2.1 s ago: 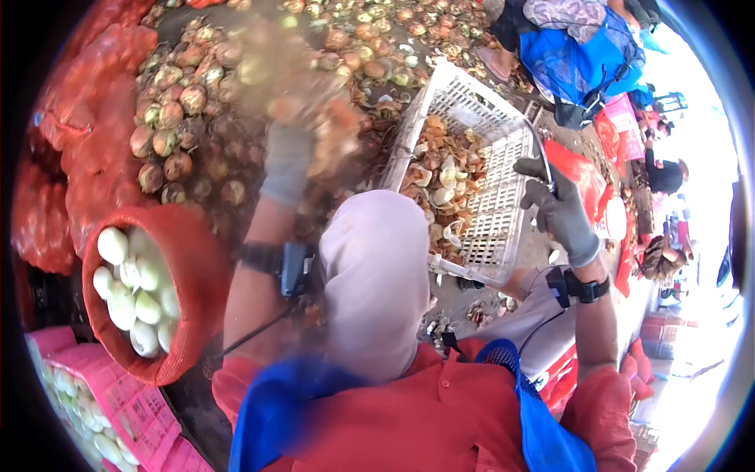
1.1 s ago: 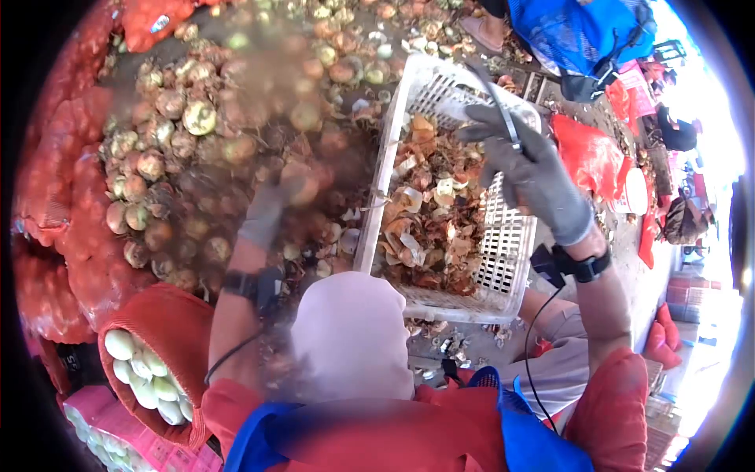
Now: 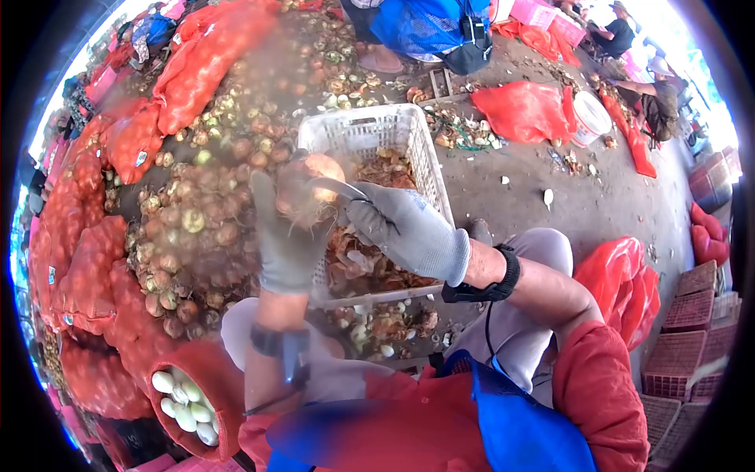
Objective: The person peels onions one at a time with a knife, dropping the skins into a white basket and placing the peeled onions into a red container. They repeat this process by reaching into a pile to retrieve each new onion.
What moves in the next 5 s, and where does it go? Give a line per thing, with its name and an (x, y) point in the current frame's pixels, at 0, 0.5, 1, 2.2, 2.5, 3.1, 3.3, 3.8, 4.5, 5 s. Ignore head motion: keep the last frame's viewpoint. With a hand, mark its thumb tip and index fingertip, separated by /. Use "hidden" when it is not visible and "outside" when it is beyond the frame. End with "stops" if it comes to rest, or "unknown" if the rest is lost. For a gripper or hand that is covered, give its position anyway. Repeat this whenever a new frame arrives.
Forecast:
curved knife: (352, 192) (337, 207) (338, 207) (384, 132) (425, 99) (376, 197) (364, 211) (334, 219) (359, 217) (373, 213)
large brown onion: (310, 186) (303, 189) (297, 181) (302, 170) (319, 172) (334, 197) (338, 197) (337, 208) (305, 185) (236, 181)
left hand: (254, 175)/(312, 152) (268, 181)/(297, 163) (305, 169)/(283, 143) (323, 188)/(288, 139) (324, 185)/(314, 149) (330, 196)/(341, 163) (355, 209)/(339, 167) (356, 223)/(336, 180) (283, 200)/(305, 161) (204, 193)/(235, 158)
right hand: (355, 209)/(352, 210) (343, 221)/(345, 210) (340, 220)/(340, 246) (349, 167)/(350, 166) (401, 93)/(374, 118) (391, 200)/(386, 187) (389, 214)/(385, 203) (376, 201)/(372, 186) (374, 237)/(362, 240) (354, 240)/(345, 236)

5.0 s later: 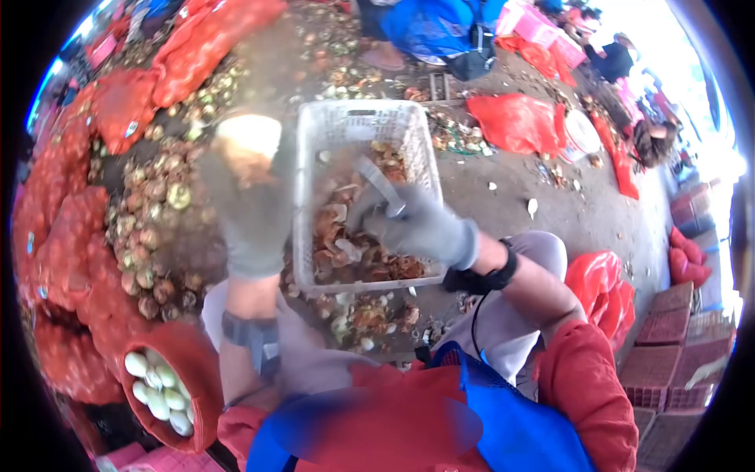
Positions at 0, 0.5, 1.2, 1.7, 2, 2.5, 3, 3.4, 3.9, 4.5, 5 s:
curved knife: (387, 192) (340, 163) (444, 61) (342, 170) (351, 158) (351, 161) (379, 144) (383, 136) (372, 111) (392, 110) (390, 150)
large brown onion: (249, 146) (305, 164) (325, 164) (312, 151) (318, 156) (334, 153) (333, 155) (306, 148) (320, 167) (343, 182) (347, 172)
left hand: (214, 153)/(251, 122) (303, 177)/(299, 140) (286, 147)/(342, 124) (346, 165)/(318, 125) (340, 153)/(347, 133) (330, 164)/(333, 123) (327, 189)/(333, 124) (301, 162)/(311, 118) (293, 155)/(322, 130) (350, 197)/(344, 134) (367, 198)/(348, 133)
right hand: (367, 217)/(356, 214) (351, 179)/(345, 117) (445, 93)/(406, 86) (361, 176)/(364, 108) (353, 173)/(346, 114) (369, 177)/(366, 120) (385, 158)/(362, 113) (384, 140)/(382, 103) (374, 147)/(360, 112) (395, 145)/(374, 117) (388, 168)/(361, 138)

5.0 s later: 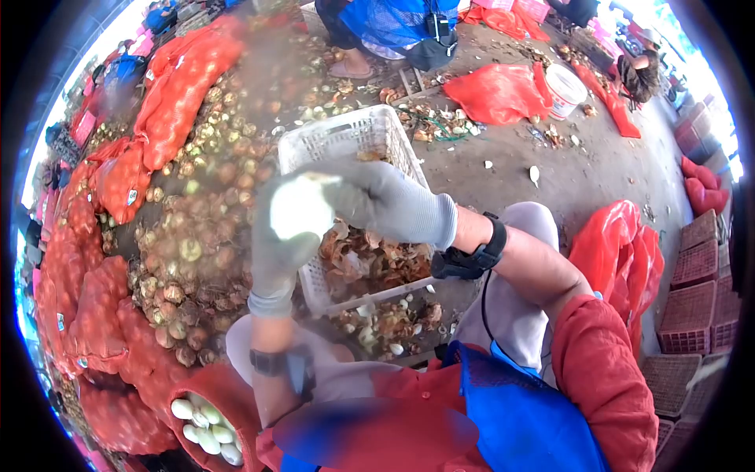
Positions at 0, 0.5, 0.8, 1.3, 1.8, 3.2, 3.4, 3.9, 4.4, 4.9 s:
curved knife: (328, 179) (321, 138) (328, 165) (305, 191) (308, 159) hidden (326, 157) (325, 179) (343, 181) (320, 190)
large brown onion: (301, 209) (291, 206) (257, 193) (271, 202) (281, 195) (169, 249) (154, 364) hidden hidden hidden
left hand: (320, 229)/(295, 171) (264, 220)/(286, 167) (242, 195)/(258, 163) (311, 197)/(282, 175) (280, 194)/(282, 173) (158, 268)/(170, 229) (149, 384)/(144, 343) (206, 348)/(212, 332) (246, 321)/(229, 323) (222, 296)/(225, 288)
right hand: (327, 199)/(301, 176) (328, 154)/(316, 132) (325, 174)/(325, 136) (297, 203)/(275, 162) (317, 171)/(310, 154) (336, 178)/(324, 141) (336, 176)/(329, 147) (328, 191)/(322, 165) (339, 190)/(341, 166) (325, 204)/(315, 176)

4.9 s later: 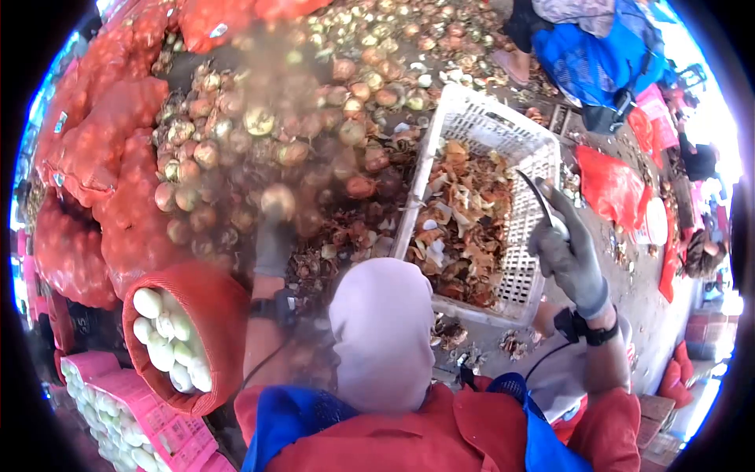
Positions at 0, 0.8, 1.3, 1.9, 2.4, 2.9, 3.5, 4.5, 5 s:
curved knife: (546, 210) (644, 244) (592, 233) (564, 262) (554, 275) (587, 225) (597, 202) (624, 245) (615, 265)
orange-brown onion: (277, 202) (601, 241) (554, 240) (513, 222) (535, 229) (555, 227) (582, 251) (554, 235) (552, 226)
left hand: (278, 204)/(283, 194) (605, 261)/(613, 206) (556, 225)/(563, 203) (487, 176)/(523, 166) (556, 211)/(542, 172) (568, 215)/(560, 176) (564, 270)/(604, 187) (569, 270)/(555, 201) (549, 248)/(547, 200)
right hand: (548, 233)/(543, 188) (643, 274)/(636, 220) (580, 257)/(605, 192) (563, 287)/(558, 265) (558, 284)/(530, 291) (580, 248)/(565, 206) (586, 228)/(585, 218) (607, 263)/(603, 243) (596, 295)/(595, 277)

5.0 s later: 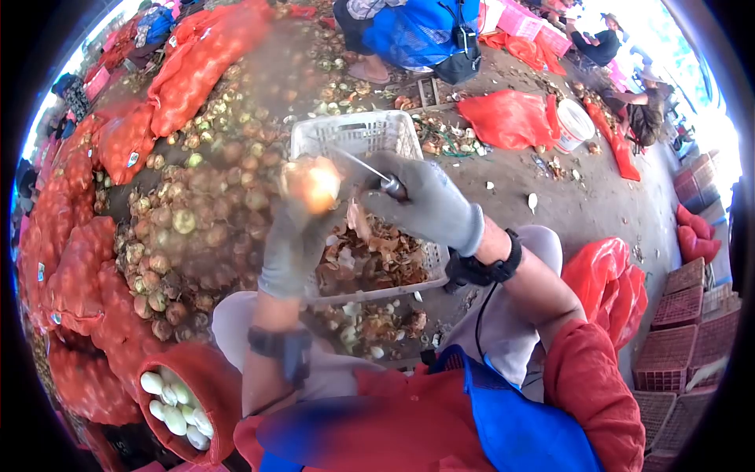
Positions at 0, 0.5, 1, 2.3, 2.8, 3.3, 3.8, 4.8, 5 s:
curved knife: (375, 173) (358, 218) (350, 231) (376, 177) (374, 178) (424, 113) (355, 183) (364, 187) (370, 169)
orange-brown onion: (311, 184) (336, 202) (334, 213) (323, 193) (328, 219) (297, 192) (328, 201) (331, 196) (340, 201)
left hand: (293, 200)/(315, 169) (362, 217)/(352, 183) (353, 235)/(335, 187) (331, 213)/(321, 168) (325, 219)/(325, 185) (271, 190)/(307, 161) (351, 205)/(325, 167) (359, 213)/(323, 157) (359, 221)/(331, 160)
right hand: (370, 207)/(363, 195) (383, 217)/(380, 206) (373, 220)/(369, 201) (363, 191)/(356, 162) (367, 195)/(361, 182) (389, 136)/(381, 126) (362, 205)/(354, 172) (363, 198)/(349, 162) (372, 186)/(361, 162)

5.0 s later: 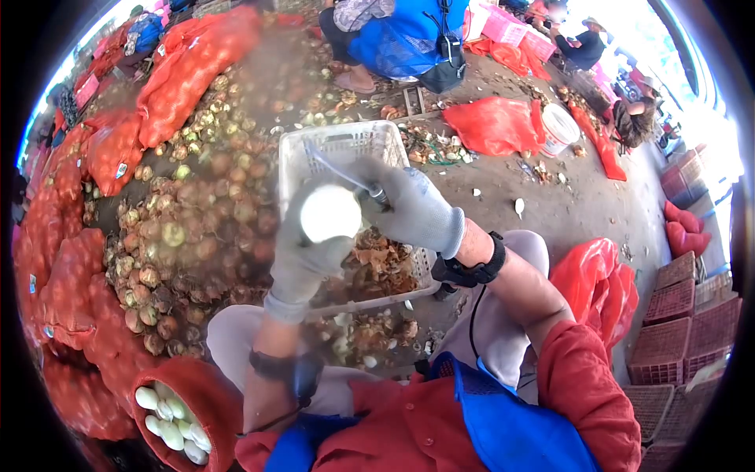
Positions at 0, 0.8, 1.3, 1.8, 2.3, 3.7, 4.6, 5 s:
curved knife: (360, 183) (330, 183) (333, 200) (327, 214) (363, 151) (337, 144) (359, 149) (373, 151)
orange-brown onion: (330, 215) (296, 202) (311, 213) (305, 200) (302, 204) hidden hidden hidden
left hand: (351, 234)/(321, 174) (287, 226)/(302, 170) (332, 223)/(311, 169) (296, 207)/(306, 172) (310, 217)/(297, 172) (242, 288)/(230, 287) (238, 251)/(229, 250) (236, 274)/(227, 266)
right hand: (362, 199)/(351, 176) (347, 201)/(331, 169) (342, 221)/(326, 173) (340, 219)/(331, 160) (385, 174)/(381, 127) (329, 150)/(339, 145) (347, 157)/(367, 154) (365, 165)/(373, 156)

